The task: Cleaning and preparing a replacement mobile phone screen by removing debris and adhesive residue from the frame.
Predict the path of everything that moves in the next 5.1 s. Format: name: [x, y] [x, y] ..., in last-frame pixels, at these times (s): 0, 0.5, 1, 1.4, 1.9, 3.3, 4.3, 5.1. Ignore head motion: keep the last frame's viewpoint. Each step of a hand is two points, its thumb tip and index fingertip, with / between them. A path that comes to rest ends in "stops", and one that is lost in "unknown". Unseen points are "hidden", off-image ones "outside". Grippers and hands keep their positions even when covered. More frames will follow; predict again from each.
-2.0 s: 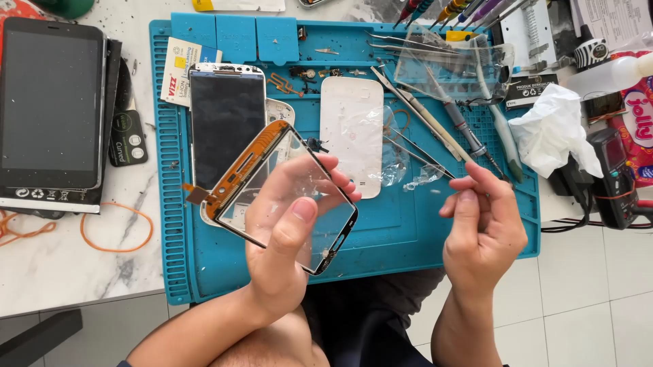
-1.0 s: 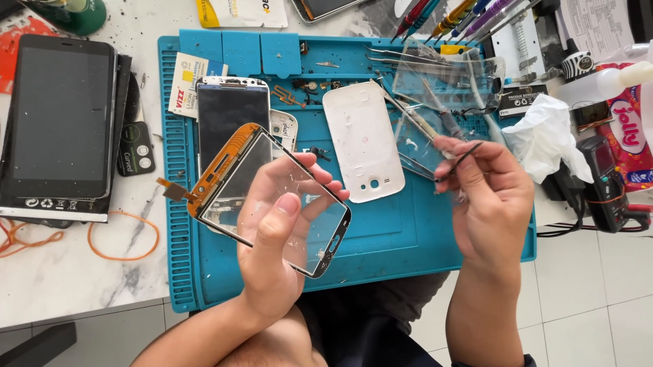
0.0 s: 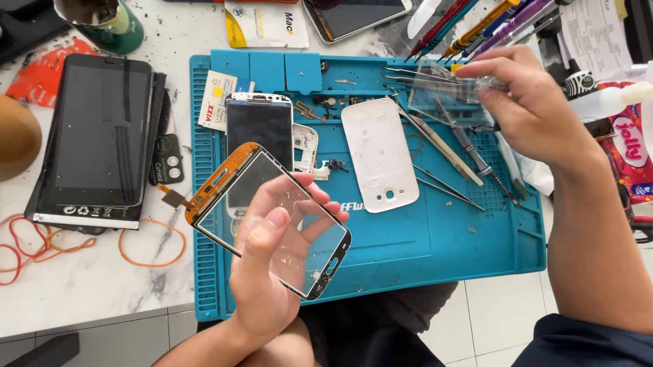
touchscreen glass with orange flex cable: [271, 221] [287, 215] [291, 217] [283, 217] [271, 220] [320, 242] [352, 241] [367, 248]
crumpled clear protective film: [467, 92] [466, 91] [437, 103] [474, 59] [441, 49] [247, 43] stops
clear plastic packaging sleeve: [449, 92] [440, 95] [431, 93] [431, 67] [393, 67] [250, 24] stops
left hand: [278, 217]/[307, 175] [292, 209]/[322, 172] [297, 208]/[325, 174] [291, 208]/[318, 174] [280, 211]/[310, 174] [276, 195]/[369, 214] [371, 289]/[340, 257] [368, 282]/[355, 247]
right hand: [484, 96]/[462, 81] [488, 94]/[485, 73] [467, 118]/[450, 96] [496, 61]/[487, 49] [464, 49]/[443, 39] [419, 229]/[394, 218] [367, 277]/[354, 240] [391, 234]/[379, 240]

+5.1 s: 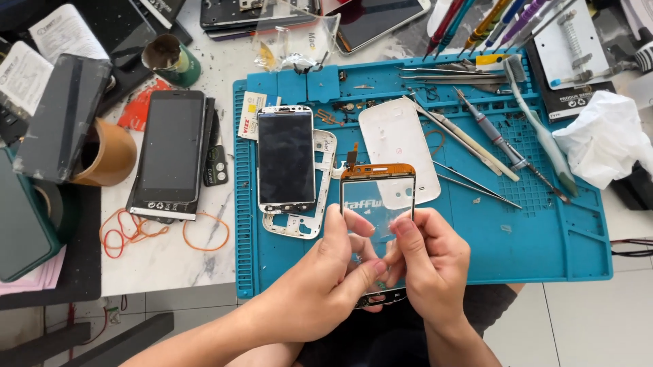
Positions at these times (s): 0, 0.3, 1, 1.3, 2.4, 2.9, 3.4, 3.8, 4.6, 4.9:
touchscreen glass with orange flex cable: [377, 234] [368, 228] [372, 222] [379, 220] [381, 215] [398, 210] [397, 215] [408, 234] [398, 229] [407, 234]
left hand: [374, 264]/[365, 232] [373, 259]/[362, 223] [376, 256]/[365, 220] [388, 254]/[373, 219] [380, 247]/[372, 216] [399, 250]/[385, 217] [406, 255]/[391, 222] [411, 270]/[400, 238] [398, 261]/[391, 228] [408, 268]/[397, 244]
right hand: [404, 223]/[395, 230] [414, 233]/[388, 204] [426, 215]/[393, 219] [413, 211]/[403, 221] [415, 241]/[407, 188] [431, 186]/[418, 203] [424, 212]/[419, 193] [440, 201]/[432, 235] [427, 245]/[433, 184] [436, 209]/[433, 201]

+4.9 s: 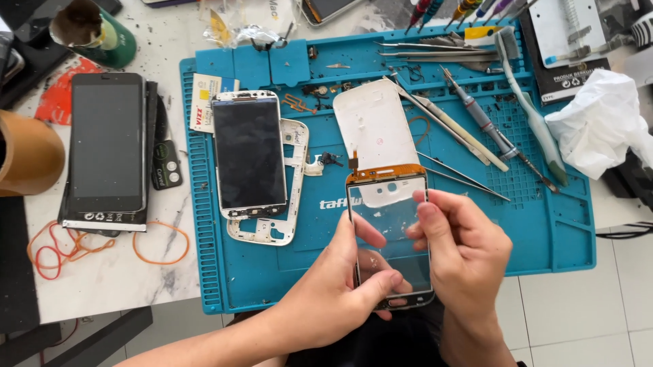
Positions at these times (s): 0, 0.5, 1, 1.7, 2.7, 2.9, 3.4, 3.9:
touchscreen glass with orange flex cable: [391, 236] [384, 227] [387, 234] [392, 234] [387, 224] [374, 221] [373, 214] [376, 223]
left hand: [393, 276]/[380, 247] [390, 268]/[375, 240] [394, 276]/[378, 247] [398, 280]/[380, 248] [397, 271]/[379, 242] [386, 266]/[365, 238] [381, 265]/[365, 230] [379, 271]/[369, 240]
right hand: [423, 207]/[419, 196] [415, 231]/[416, 205] [417, 208]/[418, 243] [422, 202]/[416, 214] [428, 193]/[420, 228] [470, 184]/[465, 185] [383, 229]/[402, 178] [414, 199]/[408, 188]

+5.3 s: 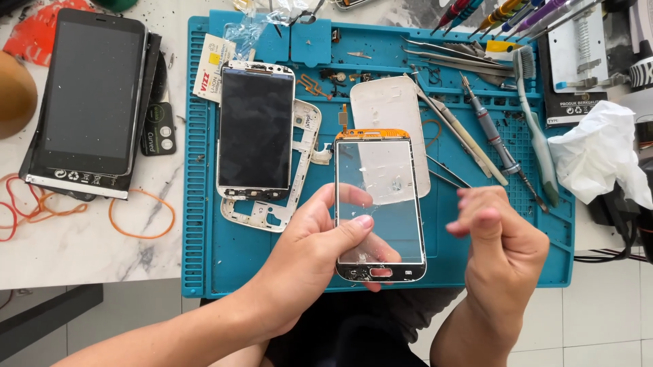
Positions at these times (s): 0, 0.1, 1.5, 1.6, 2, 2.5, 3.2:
touchscreen glass with orange flex cable: [380, 206] [379, 205] [365, 167] [377, 169] [438, 160] [454, 179] [427, 195]
left hand: [363, 219]/[371, 204] [363, 216]/[371, 203] [368, 214]/[366, 189] [374, 218]/[375, 189] [317, 303]/[335, 270] [249, 364]/[274, 339] unknown
right hand: [479, 206]/[453, 226] [448, 207]/[447, 187] [449, 213]/[441, 238] [411, 246]/[435, 178] [444, 218]/[448, 180] [428, 238]/[440, 207] [419, 250]/[420, 217]

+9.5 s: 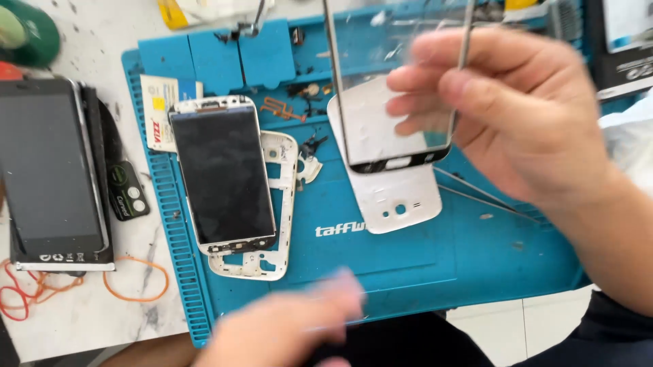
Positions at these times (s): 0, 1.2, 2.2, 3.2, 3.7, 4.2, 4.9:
touchscreen glass with orange flex cable: [398, 61] [240, 74] [244, 87] [226, 100] [245, 103] [306, 133] [348, 166]
white phone back cover: [385, 155] [373, 147] [377, 151] [327, 134] stops
left hand: [331, 343]/[337, 282] [230, 135]/[254, 73] [221, 140]/[255, 80] [205, 154]/[242, 90] [250, 162]/[264, 98] [323, 187]/[311, 128] [332, 221]/[341, 142]
right hand: [451, 88]/[421, 47] [376, 190]/[362, 180] [401, 176]/[388, 101] [388, 144]/[408, 34] [398, 116]/[394, 77] [418, 156]/[412, 110] [401, 181]/[376, 153]

